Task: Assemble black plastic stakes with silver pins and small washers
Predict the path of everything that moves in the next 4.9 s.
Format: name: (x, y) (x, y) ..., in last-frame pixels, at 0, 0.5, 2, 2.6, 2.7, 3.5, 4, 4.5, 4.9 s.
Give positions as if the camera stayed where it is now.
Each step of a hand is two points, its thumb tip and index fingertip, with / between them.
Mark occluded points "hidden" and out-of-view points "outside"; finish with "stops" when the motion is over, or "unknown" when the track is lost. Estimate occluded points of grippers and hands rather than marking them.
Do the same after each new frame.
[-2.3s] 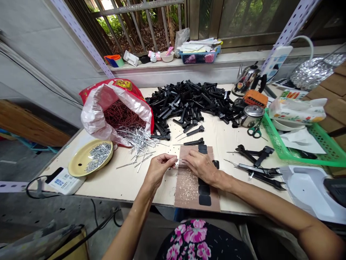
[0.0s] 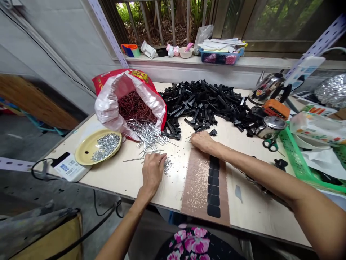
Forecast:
black plastic stake with pin: (205, 136) (210, 144) (211, 165) (212, 167) (213, 167) (220, 167) (222, 166) (225, 165) (222, 166)
left hand: (166, 157)/(168, 155) (181, 154)/(180, 156) (184, 157)/(183, 155) (188, 159)/(186, 158) (189, 160)/(187, 159) (197, 163)/(193, 162) (196, 161)/(193, 160) (195, 159)/(191, 157) (194, 159)/(191, 157)
right hand: (195, 140)/(195, 144) (198, 141)/(191, 138) (192, 160)/(191, 160) (192, 162)/(193, 169) (194, 163)/(194, 166) (200, 165)/(198, 165) (203, 161)/(199, 161) stops

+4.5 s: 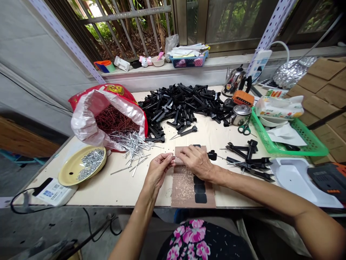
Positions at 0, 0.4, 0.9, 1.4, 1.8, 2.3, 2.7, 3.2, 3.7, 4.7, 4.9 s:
black plastic stake with pin: (203, 156) (201, 158) (200, 159) (207, 157) (207, 157) (208, 158) (207, 158) (223, 152) (222, 162) (243, 154) hidden
left hand: (174, 156)/(172, 155) (173, 156)/(172, 156) (176, 156)/(175, 156) (180, 155)/(179, 156) (182, 156)/(181, 156) (183, 155)/(181, 155) (182, 154)/(183, 156) (173, 153)/(180, 153) (175, 154)/(182, 155) (174, 156)/(181, 165) (174, 156)/(182, 160)
right hand: (183, 156)/(179, 157) (182, 156)/(180, 158) (181, 154)/(186, 162) (187, 156)/(187, 158) (189, 157)/(188, 157) (189, 156)/(189, 159) (190, 156)/(189, 157) (204, 155)/(204, 158) (203, 159)/(202, 164) (227, 155)/(224, 157) (214, 145)/(216, 146)

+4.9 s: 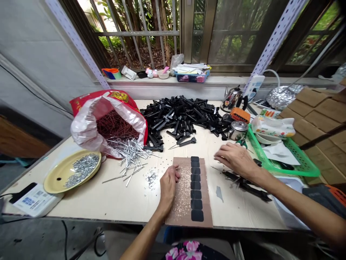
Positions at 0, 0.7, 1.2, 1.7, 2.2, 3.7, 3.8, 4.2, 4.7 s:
black plastic stake with pin: (188, 142) (184, 143) (197, 160) (202, 168) (204, 171) (218, 187) (218, 193) (220, 179) (222, 188)
left hand: (173, 168)/(180, 172) (164, 173)/(166, 171) (169, 169)/(170, 169) (172, 169)/(172, 168) (176, 169)/(177, 168) (181, 170)/(183, 168) stops
right hand: (214, 158)/(216, 159) (176, 140)/(176, 142) (182, 161)/(177, 158) (182, 170)/(179, 168) (186, 170)/(186, 171) (203, 180)/(201, 183) (203, 181)/(202, 185) (205, 181)/(203, 183) (204, 177)/(203, 181)

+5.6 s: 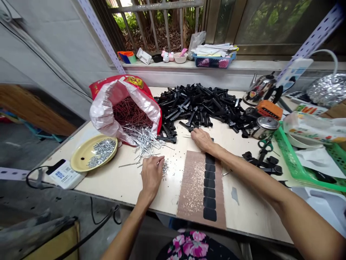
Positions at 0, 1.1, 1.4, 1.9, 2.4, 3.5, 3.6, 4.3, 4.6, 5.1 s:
black plastic stake with pin: (202, 139) (219, 166) (219, 171) (221, 171) (236, 175) (240, 203) (250, 195) hidden hidden hidden
bunch of black plastic stakes: hidden hidden hidden hidden hidden hidden hidden hidden (173, 143) (168, 133)
left hand: (164, 160)/(166, 157) (187, 162)/(185, 161) (188, 162)/(187, 162) (193, 164)/(191, 164) (194, 164)/(194, 160) (192, 166)/(193, 160) unknown
right hand: (194, 136)/(193, 137) (197, 165)/(194, 163) (200, 166)/(199, 167) (202, 167)/(200, 167) (220, 172)/(219, 174) (224, 194)/(220, 195) (233, 191)/(230, 191) (188, 130)/(186, 128) (184, 138)/(184, 141) (176, 130)/(175, 129)

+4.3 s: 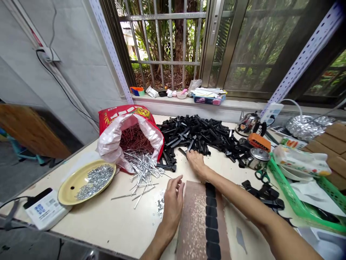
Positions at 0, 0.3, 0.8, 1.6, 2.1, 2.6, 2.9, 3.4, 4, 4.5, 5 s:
bunch of black plastic stakes: hidden (175, 172) (170, 161) (170, 168) (173, 167) (170, 167) (171, 166) (167, 163) (181, 179) (94, 208) (120, 212)
left hand: (184, 184)/(184, 176) (178, 171)/(182, 165) (177, 161)/(176, 157) (180, 167)/(179, 162) (183, 169)/(182, 164) (182, 169)/(181, 163) (182, 166)/(180, 163) (178, 165)/(176, 165) (180, 179)/(176, 169) (119, 199)/(114, 196) (138, 210)/(137, 202)
right hand: (189, 158)/(187, 156) (186, 166)/(186, 169) (178, 158)/(177, 157) (200, 152)/(200, 147) (203, 147)/(205, 148) (212, 151)/(212, 150) (196, 159)/(197, 162) (191, 154)/(193, 151) (180, 159)/(184, 167) (161, 189)/(161, 190) (163, 185)/(162, 188)

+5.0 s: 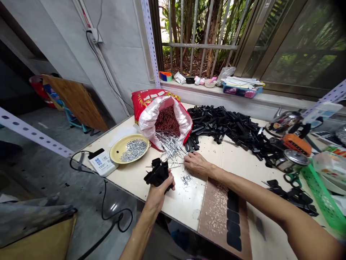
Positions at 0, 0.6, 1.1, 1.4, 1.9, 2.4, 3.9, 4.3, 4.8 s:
bunch of black plastic stakes: (159, 174) (167, 173) (162, 171) (163, 173) (169, 172) (156, 170) (155, 165) (165, 164) (153, 159)
silver pin: hidden hidden hidden hidden hidden hidden (171, 135) (164, 153) hidden
left hand: (174, 176)/(171, 171) (180, 178)/(179, 174) (175, 178)/(174, 176) (176, 177)/(174, 178) (178, 178)/(175, 176) (165, 173)/(162, 173) (163, 173)/(160, 172) (171, 172)/(168, 168) (159, 166)/(155, 164)
right hand: (188, 164)/(186, 166) (182, 150)/(184, 136) (177, 158)/(178, 160) (179, 158)/(177, 159) (172, 154)/(171, 145) (175, 167)/(177, 169) (168, 143)/(168, 129) (170, 150)/(164, 144) (163, 173)/(165, 174)

